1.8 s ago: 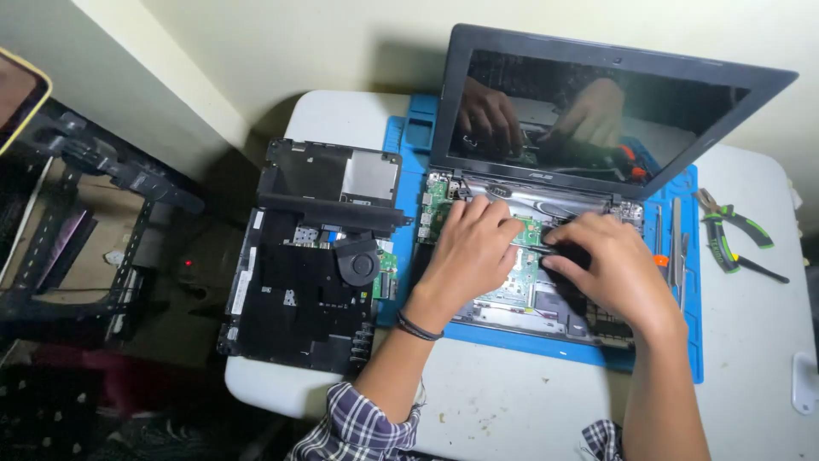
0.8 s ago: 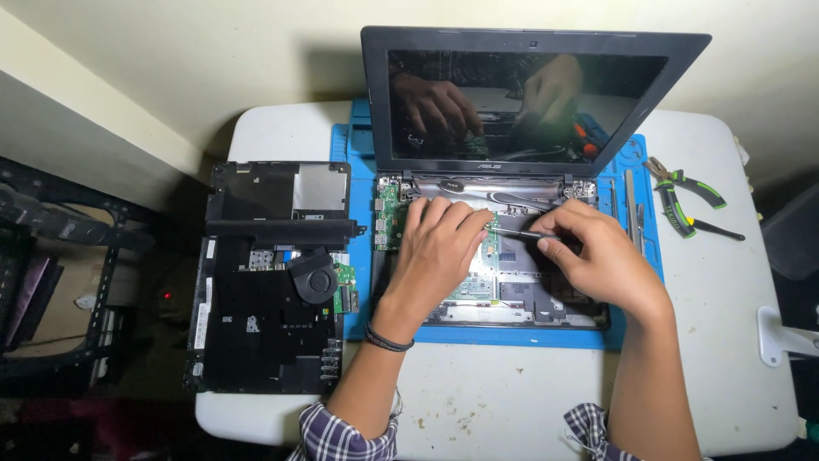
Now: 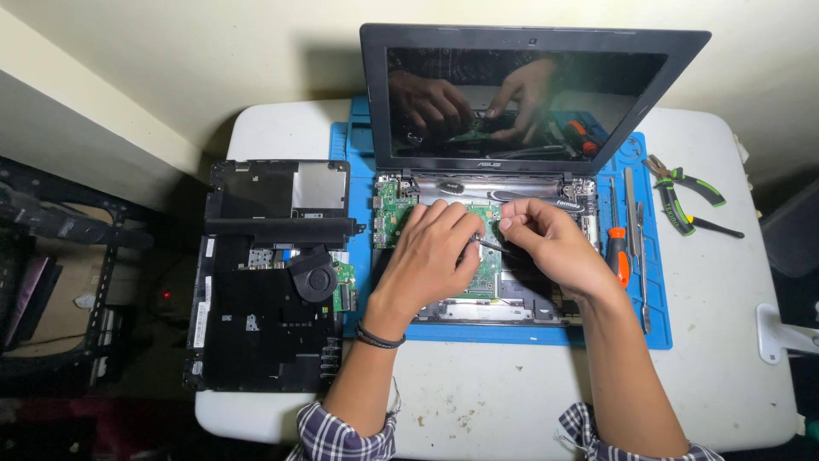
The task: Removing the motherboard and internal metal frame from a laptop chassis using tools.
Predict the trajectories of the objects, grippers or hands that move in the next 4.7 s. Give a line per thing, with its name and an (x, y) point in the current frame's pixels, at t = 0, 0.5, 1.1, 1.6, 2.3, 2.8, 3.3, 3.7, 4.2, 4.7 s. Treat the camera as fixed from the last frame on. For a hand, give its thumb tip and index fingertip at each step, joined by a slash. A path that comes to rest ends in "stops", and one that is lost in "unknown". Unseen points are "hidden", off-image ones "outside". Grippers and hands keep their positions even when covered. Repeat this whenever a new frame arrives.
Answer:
thin black precision screwdriver: (514, 256) (523, 269) (515, 273) (507, 264) (495, 249) (532, 226) (511, 223) hidden hidden hidden
left hand: (473, 243)/(476, 240) (479, 249)/(479, 250) (469, 255)/(474, 245) (460, 244)/(465, 235) (472, 238)/(483, 227) (443, 236)/(465, 202) (435, 238)/(462, 217) (435, 234)/(462, 218) (415, 224)/(445, 195) (428, 226)/(454, 205)
right hand: (497, 222)/(494, 217) (503, 220)/(506, 209) (500, 222)/(505, 213) (496, 221)/(499, 209) (491, 258)/(490, 227) (547, 239)/(547, 242) (508, 248)/(509, 257) (506, 241)/(513, 224) (505, 217)/(501, 222) (504, 215)/(502, 223)

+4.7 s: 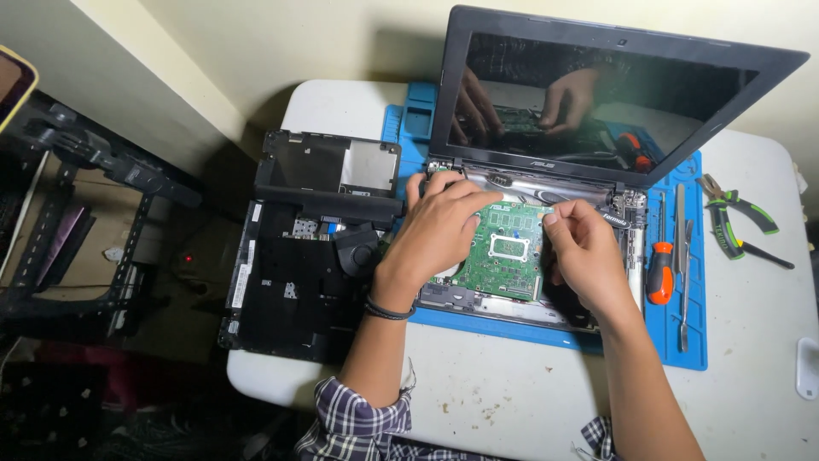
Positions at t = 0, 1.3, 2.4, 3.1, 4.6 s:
green laptop motherboard: (484, 243) (481, 228) (481, 227) (481, 229) (475, 234)
left hand: (471, 217)/(500, 200) (470, 199)/(500, 183) (473, 192)/(500, 180) (436, 258)/(480, 188) (437, 207)/(450, 140)
right hand: (548, 215)/(544, 223) (472, 297)/(461, 266) (467, 279)/(454, 261) (468, 281)/(457, 264) (519, 231)/(508, 209)

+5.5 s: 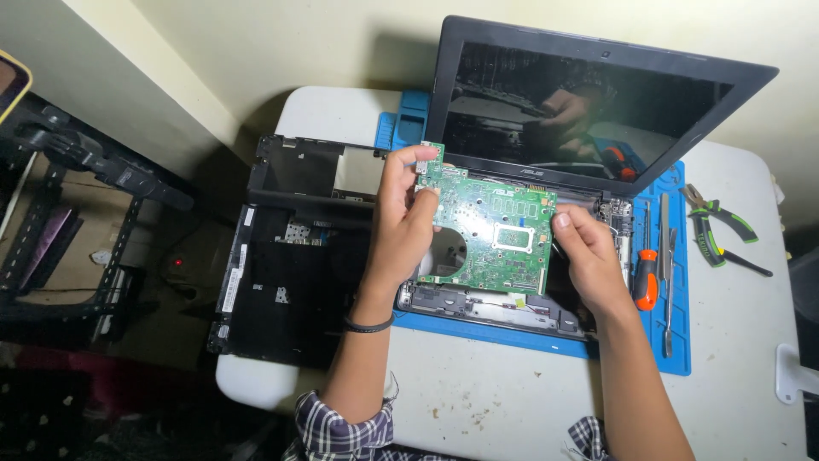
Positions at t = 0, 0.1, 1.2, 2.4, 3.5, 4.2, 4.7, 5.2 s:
green laptop motherboard: (484, 230) (488, 230) (503, 218) (337, 246) stops
thin black precision screwdriver: (564, 268) (564, 268) (564, 268) (564, 268) (564, 268) (564, 268) (585, 241) (673, 331)
gray and white toothbrush: (540, 209) (540, 209) (540, 209) (540, 209) (540, 209) (578, 212) (563, 238) (651, 242)
left hand: (427, 198)/(433, 156) (433, 198)/(439, 156) (484, 241)/(465, 248) (458, 251)/(455, 232) (526, 253)/(514, 231) (511, 252)/(506, 234) (508, 255)/(499, 234) (507, 251)/(516, 242)
right hand: (560, 219)/(537, 217) (572, 218)/(552, 221) (556, 207)/(542, 207) (400, 218)/(406, 232) (575, 248)/(586, 237) (584, 236)/(591, 224) (587, 252)/(589, 249) (670, 266)/(671, 278)

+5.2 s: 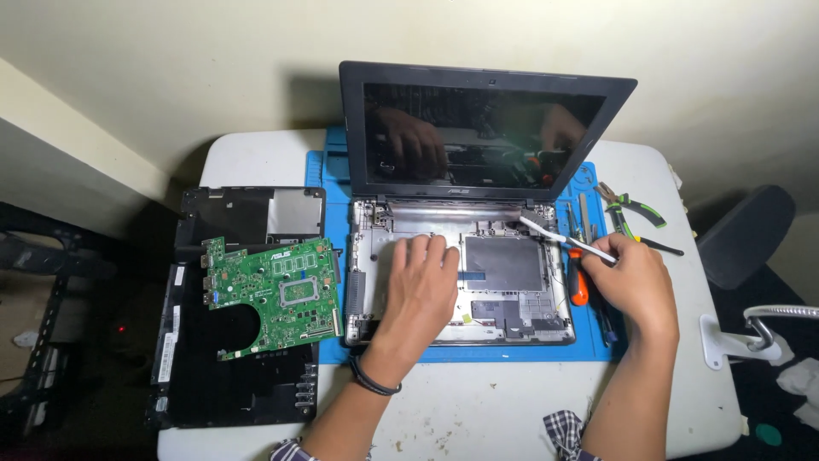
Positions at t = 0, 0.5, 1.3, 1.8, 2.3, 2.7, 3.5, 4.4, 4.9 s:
thin black precision screwdriver: (603, 320) (597, 307) (588, 286) stops
gray and white toothbrush: (567, 241) (490, 217) (415, 227) (415, 212) (407, 202) (403, 201) (452, 201) (416, 214) (407, 212)
left hand: (443, 268)/(450, 258) (475, 285)/(477, 260) (477, 291)/(468, 263) (476, 291)/(465, 256) (472, 293)/(462, 259) (473, 295)/(464, 267) (456, 284)/(458, 252) (441, 280)/(414, 250) (446, 277)/(420, 250)
right hand: (592, 259)/(595, 270) (522, 229)/(517, 224) (447, 230)/(445, 235) (440, 221)/(436, 224) (435, 208)/(426, 208) (437, 209)/(431, 210) (481, 211)/(476, 207) (434, 221)/(430, 231) (437, 217)/(428, 228)

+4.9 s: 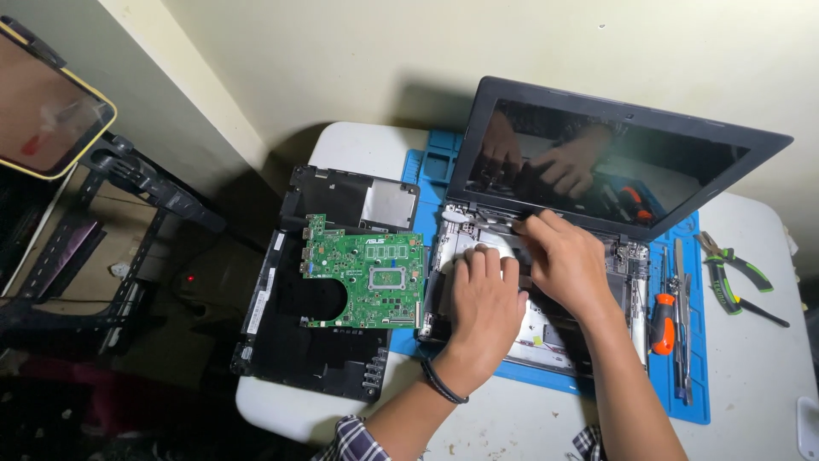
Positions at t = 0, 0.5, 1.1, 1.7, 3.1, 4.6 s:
gray and white toothbrush: (502, 225) (494, 231) (519, 226) (531, 225) (528, 228) (501, 235)
right hand: (531, 235)/(520, 244) (530, 237)/(523, 249) (544, 236)/(532, 240) (562, 238)/(553, 242) (557, 241)/(548, 240) (531, 244)/(526, 247)

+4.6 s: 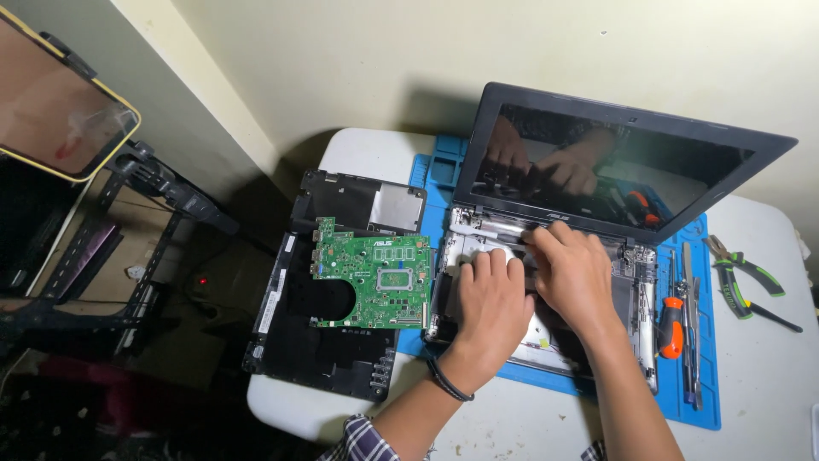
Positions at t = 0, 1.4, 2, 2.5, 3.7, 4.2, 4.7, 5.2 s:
gray and white toothbrush: (507, 238) (533, 246) (521, 228) (506, 223) (508, 238) (510, 240) (509, 236) (527, 234)
right hand: (537, 247)/(532, 250) (560, 255)/(554, 257) (549, 243)/(540, 241) (536, 237)/(529, 240) (545, 254)/(532, 252) (536, 246)/(531, 252) (534, 246)/(531, 250) (555, 247)/(545, 246)

